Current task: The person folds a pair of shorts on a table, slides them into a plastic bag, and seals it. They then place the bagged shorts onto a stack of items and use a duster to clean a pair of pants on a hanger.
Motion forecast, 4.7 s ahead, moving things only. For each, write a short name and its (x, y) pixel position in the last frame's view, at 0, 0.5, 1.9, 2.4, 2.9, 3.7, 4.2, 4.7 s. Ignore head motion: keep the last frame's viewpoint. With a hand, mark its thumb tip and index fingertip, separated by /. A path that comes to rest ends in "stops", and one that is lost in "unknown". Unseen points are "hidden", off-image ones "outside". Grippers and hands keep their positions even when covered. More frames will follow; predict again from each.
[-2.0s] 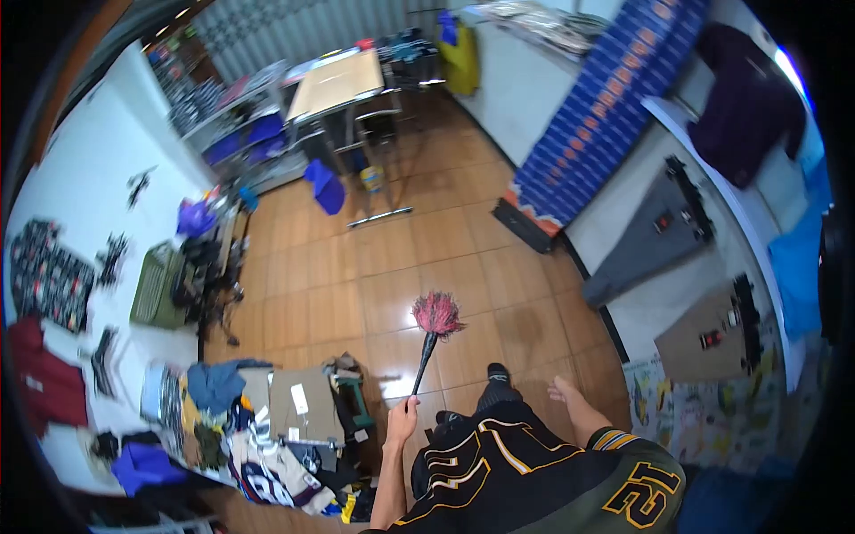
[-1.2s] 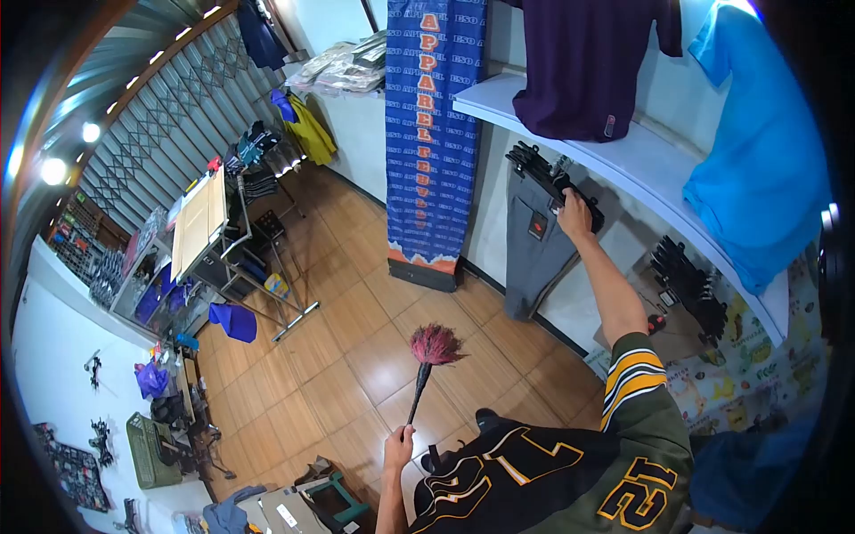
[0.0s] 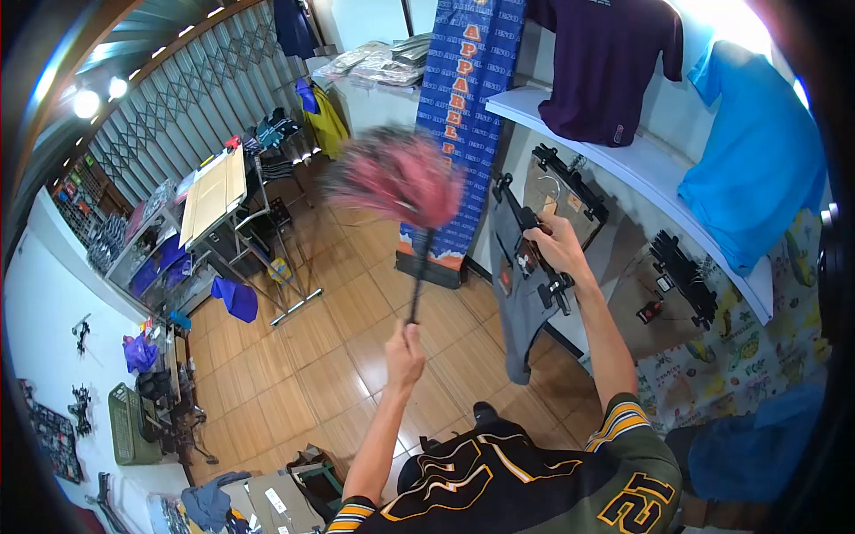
pink feather duster with black handle: (422, 220) (391, 291) (416, 372) (474, 314) (485, 324) (423, 361) (433, 373) (436, 380)
grey pants on black clip hanger: (518, 283) (474, 331) (497, 336) (503, 357) (511, 360) (495, 338) (472, 335) (491, 333)
left hand: (411, 326)/(415, 328) (376, 393)/(383, 393) (385, 405)/(383, 407) (419, 390)/(421, 391) (426, 410)/(427, 410) (397, 403)/(395, 408) (391, 419)/(389, 423) (403, 420)/(400, 425)
right hand: (530, 233)/(533, 231) (510, 270)/(516, 242) (537, 292)/(551, 268) (521, 294)/(534, 297) (536, 273)/(547, 271) (540, 293)/(540, 267) (516, 286)/(513, 262) (524, 271)/(511, 250)

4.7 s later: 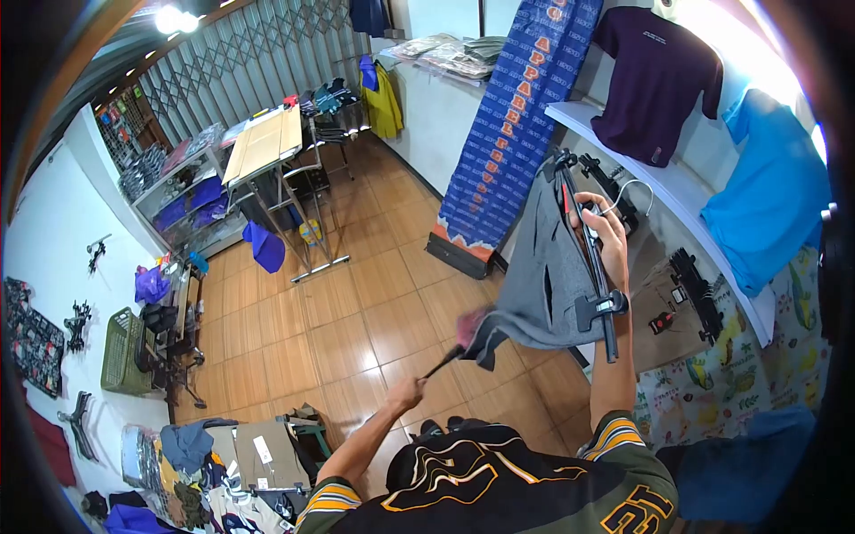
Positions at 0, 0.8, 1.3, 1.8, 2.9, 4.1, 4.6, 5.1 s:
pink feather duster with black handle: (462, 343) (388, 401) (308, 454) (249, 486) outside outside (248, 418) (427, 302)
grey pants on black clip hanger: (545, 274) (466, 288) (321, 323) (245, 373) (260, 439) (268, 445) stops
left hand: (423, 377)/(417, 384) (377, 439)/(377, 449) (343, 498)/(354, 498) (293, 518)/(305, 516) outside outside (269, 471)/(278, 474) (398, 361)/(401, 369)
right hand: (586, 211)/(577, 196) (452, 244)/(447, 229) (276, 305)/(271, 298) (202, 355)/(195, 346) (254, 467)/(242, 464) (292, 482)/(282, 477) (397, 392)/(396, 389) (572, 319)/(577, 312)

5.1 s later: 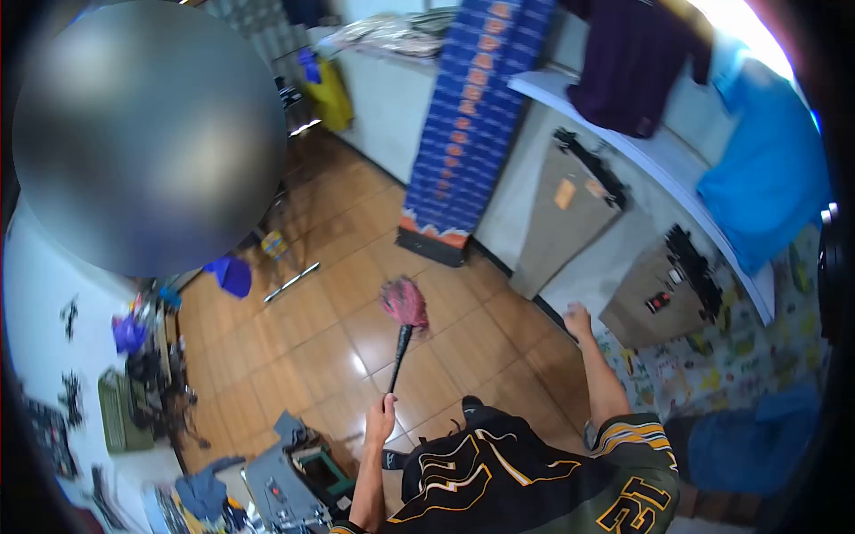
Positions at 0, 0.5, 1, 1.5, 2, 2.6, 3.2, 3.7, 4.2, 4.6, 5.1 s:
pink feather duster with black handle: (406, 324) (460, 311) (423, 321) (420, 246) (516, 244) (487, 297) (466, 322) (497, 291) (499, 312) (353, 198) (470, 210)
khaki pants on black clip hanger: (561, 216) (575, 204) (574, 200) (583, 231) (585, 246) (558, 217) (593, 230) (581, 246) (577, 259) (549, 285) (540, 295)
left hand: (387, 396)/(392, 400) (433, 373)/(431, 382) (407, 385)/(407, 395) (407, 322)/(411, 329) (482, 294)/(477, 291) (458, 337)/(452, 340) (452, 347)/(447, 346) (465, 334)/(461, 331) (456, 356)/(451, 353) (405, 306)/(402, 297) (468, 311)/(464, 317)
right hand: (565, 313)/(569, 304) (603, 194)/(605, 181) (595, 181)/(600, 178) (588, 208)/(593, 209) (604, 193)/(603, 195) (582, 175)/(580, 169) (629, 183)/(608, 144) (599, 194)/(600, 149) (595, 196)/(610, 176) (554, 251)/(555, 233) (539, 258)/(541, 260)

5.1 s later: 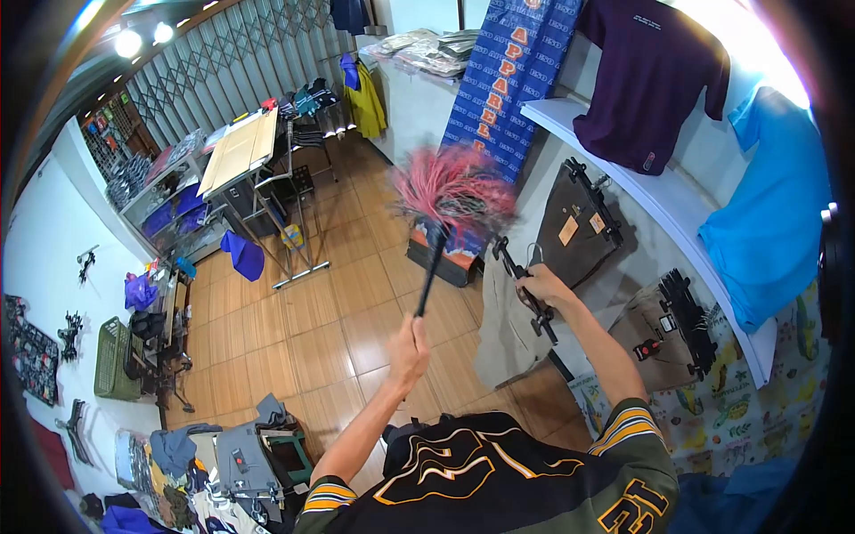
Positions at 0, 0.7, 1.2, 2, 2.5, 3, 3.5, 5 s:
pink feather duster with black handle: (441, 226) (470, 314) (501, 310) (452, 268) (388, 280) (312, 347) (290, 448) (315, 512)
khaki pants on black clip hanger: (510, 320) (513, 269) (524, 250) (531, 246) (470, 267) (350, 315) (230, 351) (245, 455)
left hand: (422, 320)/(421, 326) (432, 352)/(428, 355) (445, 362)/(443, 363) (420, 337)/(419, 341) (371, 359)/(371, 362) (307, 406)/(310, 404) (293, 475)/(302, 484) (339, 522)/(355, 514)
right hand: (514, 284)/(516, 286) (538, 220)/(530, 214) (557, 193)/(555, 201) (561, 191)/(552, 182) (474, 207)/(466, 200) (299, 287)/(297, 264) (172, 332)/(168, 323) (250, 469)/(253, 468)

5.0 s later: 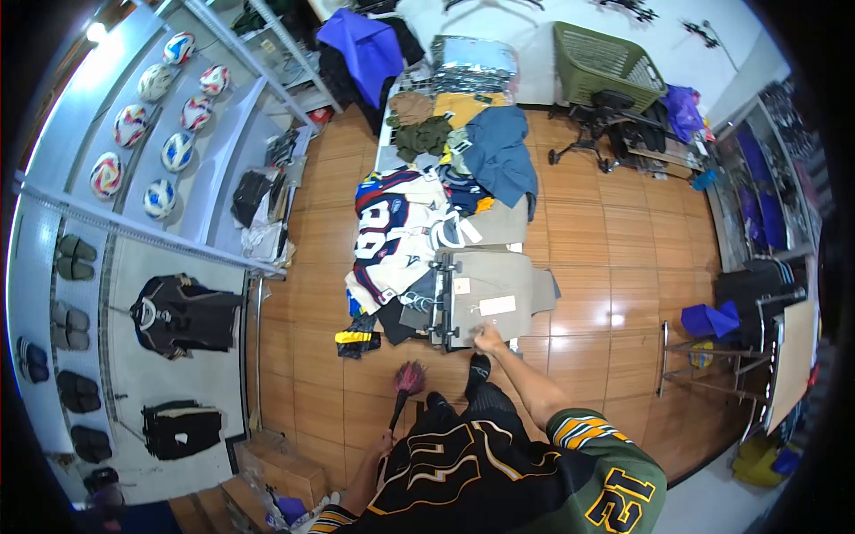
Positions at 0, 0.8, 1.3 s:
pink feather duster with black handle: (405, 390) (449, 394) (493, 473)
left hand: (388, 428)/(394, 439) (417, 391)/(404, 390) (462, 450)/(462, 440)
right hand: (471, 337)/(472, 331) (476, 484)/(476, 479) (414, 523)/(417, 520)

